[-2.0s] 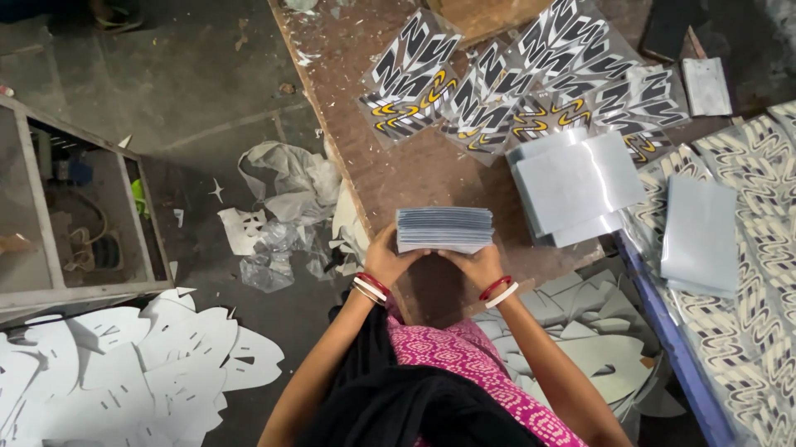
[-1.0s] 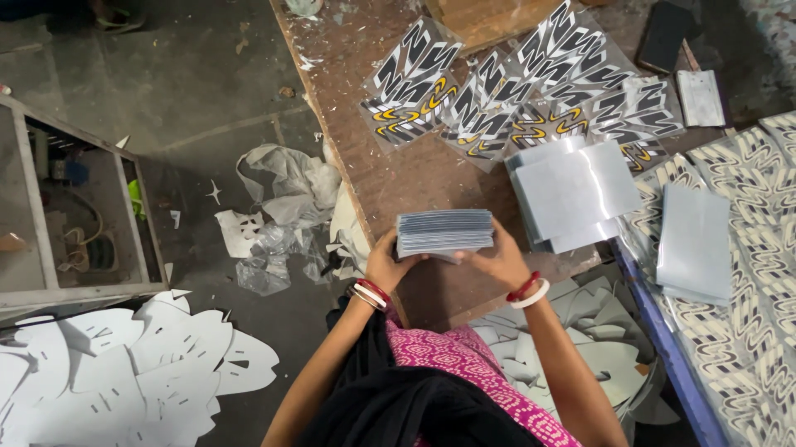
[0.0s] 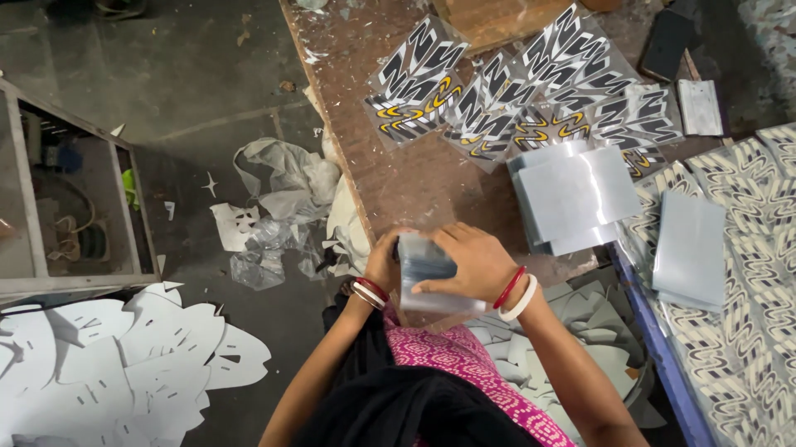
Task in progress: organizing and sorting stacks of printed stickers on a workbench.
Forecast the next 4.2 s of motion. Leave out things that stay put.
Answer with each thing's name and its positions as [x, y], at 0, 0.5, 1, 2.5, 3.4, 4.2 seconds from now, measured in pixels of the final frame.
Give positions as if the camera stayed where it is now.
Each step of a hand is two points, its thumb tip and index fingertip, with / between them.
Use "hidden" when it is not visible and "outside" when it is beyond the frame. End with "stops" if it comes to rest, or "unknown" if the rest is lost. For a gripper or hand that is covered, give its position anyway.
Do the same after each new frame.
thick stack of clear plastic sheets: [435, 269] [431, 265] [429, 264] [436, 249] [436, 226] [421, 225]
left hand: [413, 257]/[413, 232] [397, 247]/[410, 230] [392, 247]/[405, 227] [398, 248]/[405, 224] [404, 247]/[404, 224] [406, 248]/[396, 219]
right hand: [418, 290]/[428, 238] [413, 298]/[415, 250] [419, 268]/[423, 235] [413, 233]/[411, 208] [386, 308]/[382, 283] [408, 297]/[385, 279]

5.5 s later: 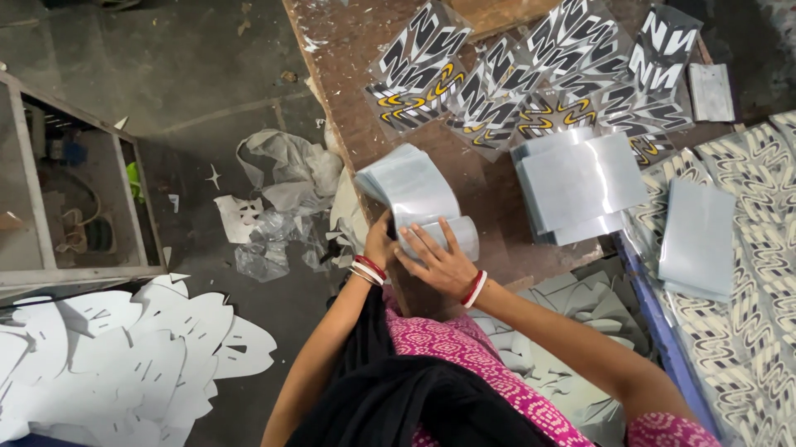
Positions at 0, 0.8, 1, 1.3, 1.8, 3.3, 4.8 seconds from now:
thick stack of clear plastic sheets: [419, 202] [418, 199] [417, 201] [418, 195] [418, 219] [623, 223] [607, 181]
left hand: [411, 236]/[404, 204] [411, 238]/[407, 206] [421, 232]/[408, 208] [424, 229]/[410, 205] [415, 237]/[409, 223] [585, 215]/[583, 163] [589, 174]/[596, 121]
right hand: [417, 263]/[399, 248] [421, 243]/[416, 228] [441, 182]/[442, 164] [454, 212]/[466, 191] [479, 236]/[481, 229] [636, 243]/[638, 236] [611, 223]/[606, 232]

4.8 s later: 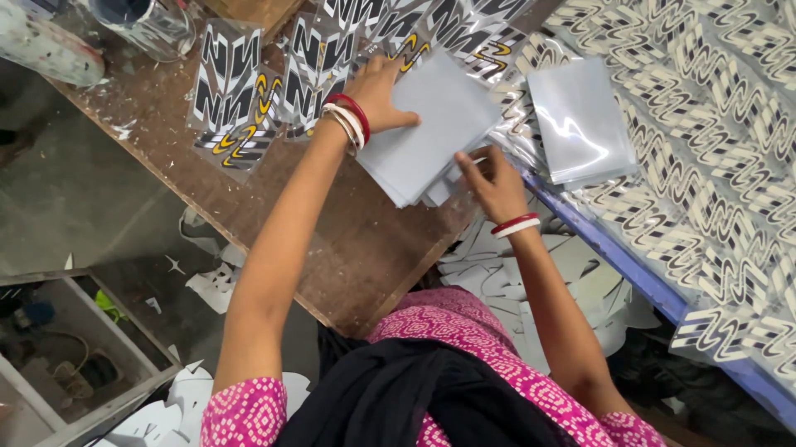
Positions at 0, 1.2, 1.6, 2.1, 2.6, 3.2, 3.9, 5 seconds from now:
smaller stack of clear plastic sheets: [581, 120] [588, 120] [613, 115] [448, 261] [331, 290] [302, 269] [294, 271] [305, 265]
single clear plastic sheet: hidden hidden hidden hidden hidden hidden [289, 272] [319, 199]
left hand: [420, 123]/[400, 65] [574, 181]/[544, 133] [574, 164]/[564, 146] [439, 286]/[439, 264] [340, 291]/[334, 283] [311, 274]/[306, 267] [309, 274]/[306, 266] [294, 277]/[295, 267]
right hand: [463, 158]/[473, 163] [613, 111]/[631, 132] [622, 136]/[654, 127] [496, 270]/[500, 244] [356, 286]/[347, 257] [328, 265]/[325, 241] [330, 271]/[315, 255] [333, 256]/[312, 245]

